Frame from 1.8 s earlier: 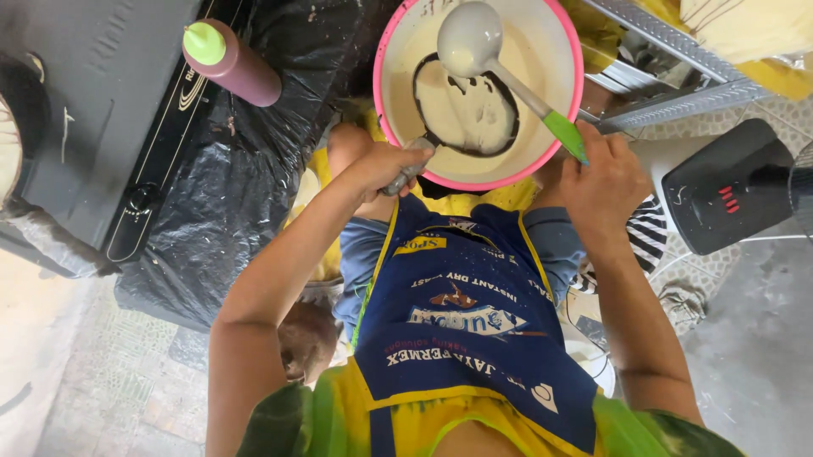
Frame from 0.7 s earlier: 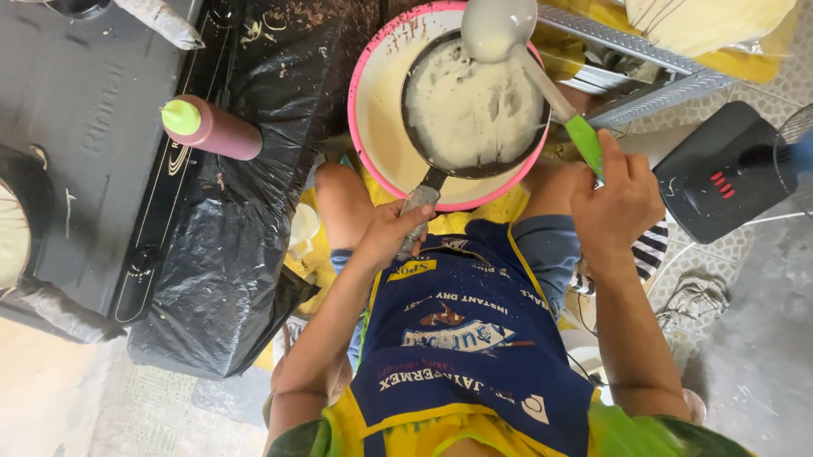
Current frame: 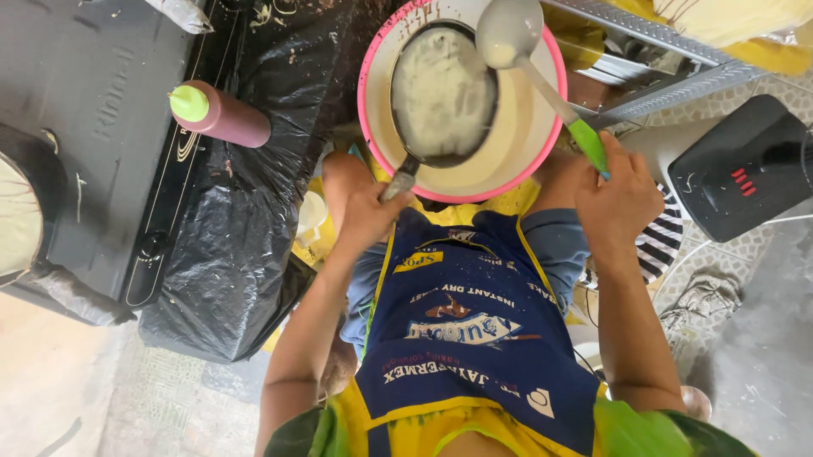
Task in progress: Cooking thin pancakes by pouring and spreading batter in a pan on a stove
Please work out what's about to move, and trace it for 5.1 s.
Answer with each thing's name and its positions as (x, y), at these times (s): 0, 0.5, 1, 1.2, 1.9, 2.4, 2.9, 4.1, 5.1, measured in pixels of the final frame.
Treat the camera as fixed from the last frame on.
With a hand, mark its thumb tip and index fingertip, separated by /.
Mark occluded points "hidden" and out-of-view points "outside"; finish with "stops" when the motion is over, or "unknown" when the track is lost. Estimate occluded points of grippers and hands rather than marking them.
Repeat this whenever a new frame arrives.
black frying pan with wrapped handle: (443, 96) (448, 110) (430, 97) (397, 108) outside (89, 295) stops
black frying pan with wrapped handle: (20, 216) (20, 216) (20, 216) (20, 216) (114, 110) outside outside (34, 284) (458, 146)
ladle with green handle: (544, 86) (507, 173) (494, 182) (517, 189) stops
squeeze bottle of brown sauce with green cap: (220, 116) (220, 116) (220, 116) (220, 116) (220, 116) (220, 116) (220, 116) (220, 116) (499, 137)
left hand: (410, 194)/(394, 198) (381, 191)/(363, 176) (388, 193)/(376, 190) (385, 198)/(377, 203) (73, 270)/(104, 272) (92, 328)/(145, 269) (328, 229)/(370, 234) (218, 333)/(225, 326) (424, 245)/(416, 262)
right hand: (594, 168)/(603, 137) (529, 197)/(526, 186) (461, 199)/(463, 172) (272, 251)/(267, 239) outside (549, 116)/(508, 100) (756, 6)/outside (235, 165)/(257, 137) (477, 170)/(502, 121)

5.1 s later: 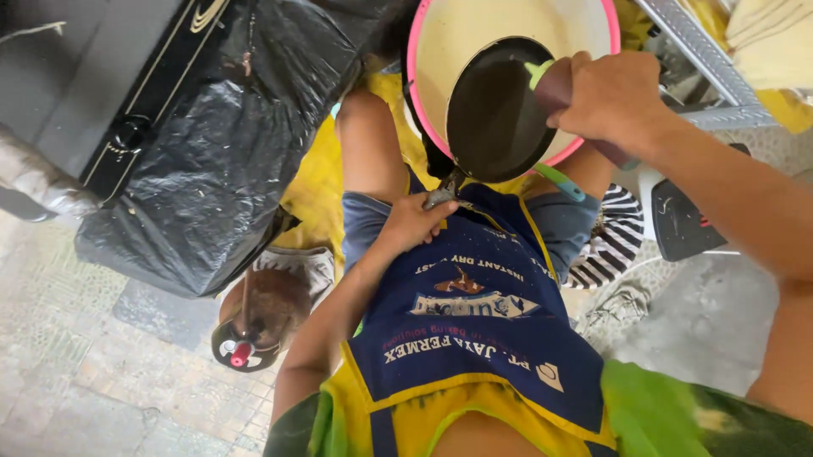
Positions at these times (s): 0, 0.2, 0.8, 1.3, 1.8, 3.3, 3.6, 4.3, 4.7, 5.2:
black frying pan with wrapped handle: (503, 109) (518, 104) (229, 13) (284, 49) (513, 107) (455, 68) (495, 72) (515, 42) (491, 27) (535, 22)
ladle with green handle: (556, 180) (556, 180) (556, 180) (556, 180) (556, 180) (541, 165) (580, 123) (580, 82) (606, 40) (561, 88)
squeeze bottle of brown sauce with green cap: (578, 108) (585, 168) outside outside (580, 142) outside stops
left hand: (454, 204)/(439, 220) (468, 200)/(450, 217) (332, 210)/(337, 238) (337, 212)/(331, 239) (464, 199)/(447, 215) (406, 199)/(386, 207) (426, 161)/(399, 175) (452, 110)/(436, 143) (433, 127)/(439, 154) (476, 116)/(474, 143)
right hand: (541, 138)/(579, 93) (556, 175)/(587, 143) (406, 13)/outside outside (535, 162)/(578, 123) (548, 171)/(563, 147) (621, 149)/(621, 150) (643, 163)/(647, 122) (649, 124)/(667, 87) (616, 161)/(628, 133)

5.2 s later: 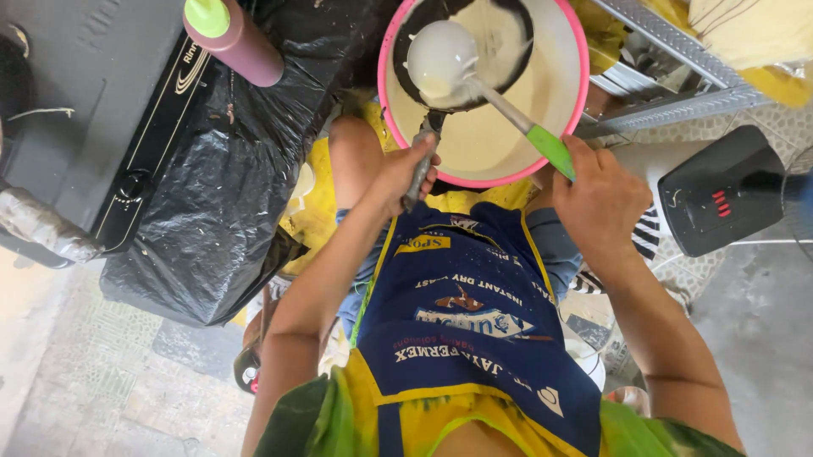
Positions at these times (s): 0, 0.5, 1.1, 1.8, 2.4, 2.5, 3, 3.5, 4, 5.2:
black frying pan with wrapped handle: (465, 48) (495, 93) (489, 87) (472, 104) (460, 84) (449, 89) (414, 51) outside outside outside
ladle with green handle: (498, 104) (557, 82) (577, 88) (517, 170) (521, 180) stops
left hand: (431, 138)/(436, 163) (443, 178)/(429, 191) (433, 179)/(418, 194) (400, 168)/(391, 162) (392, 162)/(390, 153) (393, 161)/(388, 150) (388, 134)/(381, 154) outside outside (448, 122)/(429, 101)
right hand: (565, 165)/(571, 138) (595, 161)/(607, 139) (613, 166)/(627, 144) (541, 195)/(535, 175) (450, 129)/(453, 107) (383, 65)/(384, 40) outside outside (756, 44)/(766, 30) (442, 71)/(420, 121)

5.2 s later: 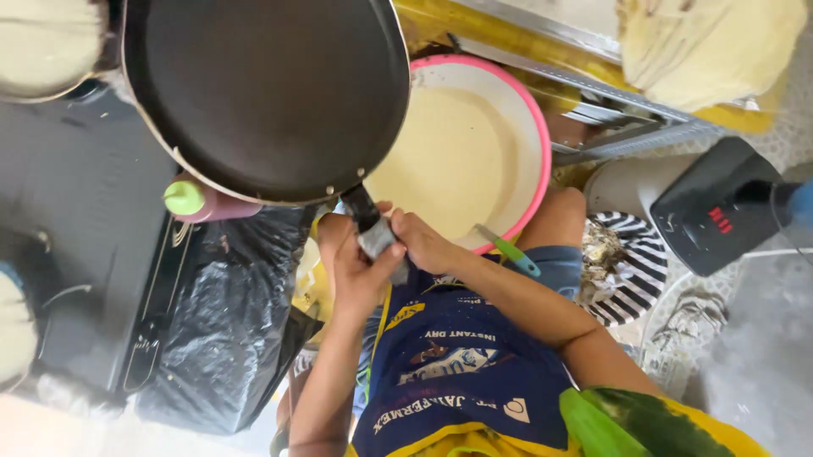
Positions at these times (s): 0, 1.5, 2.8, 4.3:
black frying pan with wrapped handle: (267, 86) (447, 224) (451, 103) (603, 218)
squeeze bottle of brown sauce with green cap: (206, 202) (543, 284) (234, 156) (234, 156)
left hand: (402, 242)/(383, 223) (417, 305)/(408, 325) (431, 220)/(427, 235) (503, 303)/(490, 317)
right hand: (385, 205)/(377, 246) (512, 293)/(536, 254) (587, 30)/(587, 0) (658, 271)/(659, 262)

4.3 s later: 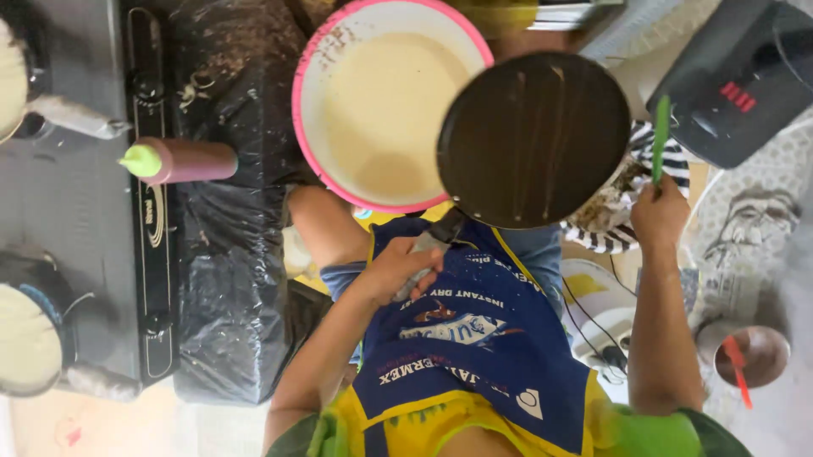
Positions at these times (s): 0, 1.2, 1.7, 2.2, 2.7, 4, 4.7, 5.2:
black frying pan with wrapped handle: (533, 140) (298, 177) (300, 152) (276, 148) (295, 114) (371, 140) (374, 149) (353, 154)
ladle with green handle: hidden (454, 129) (382, 147) (347, 101) (351, 156) (423, 94) (425, 94) (433, 110)
left hand: (442, 251)/(437, 267) (334, 243)/(323, 263) (321, 206)/(320, 232) (316, 217)/(337, 230) (342, 199)/(354, 214) (386, 235)/(382, 249) (380, 237)/(384, 251) (369, 237)/(366, 252)
right hand: (652, 186)/(654, 175) (525, 129)/(526, 122) (484, 165)/(462, 130) (447, 136)/(424, 98) (463, 189)/(433, 158) (514, 162)/(501, 119) (508, 157)/(495, 122) (522, 173)/(508, 137)

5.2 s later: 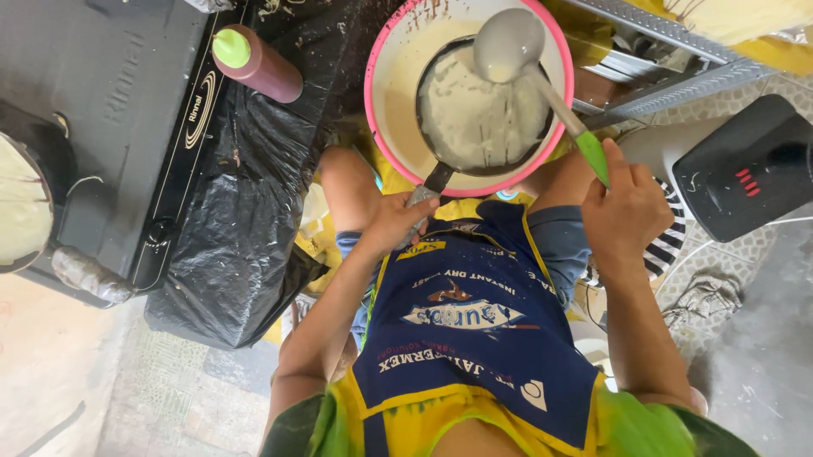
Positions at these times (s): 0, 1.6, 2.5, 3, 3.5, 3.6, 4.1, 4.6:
black frying pan with wrapped handle: (23, 203) (23, 203) outside outside outside outside (97, 120) (237, 164)
black frying pan with wrapped handle: (485, 107) (387, 118) outside (18, 223) stops
ladle with green handle: (549, 95) hidden (518, 187) stops
squeeze bottle of brown sauce with green cap: (258, 65) (258, 65) (258, 65) (258, 65) (258, 65) (258, 65) (258, 65) (292, 71)
left hand: (436, 200)/(425, 215) (311, 213)/(295, 205) (78, 258)/(97, 253) unknown
right hand: (608, 180)/(612, 141) (146, 250)/(176, 239) (451, 110)/(409, 99) (742, 24)/outside outside outside (330, 147)/(355, 163) (273, 89)/(282, 33)

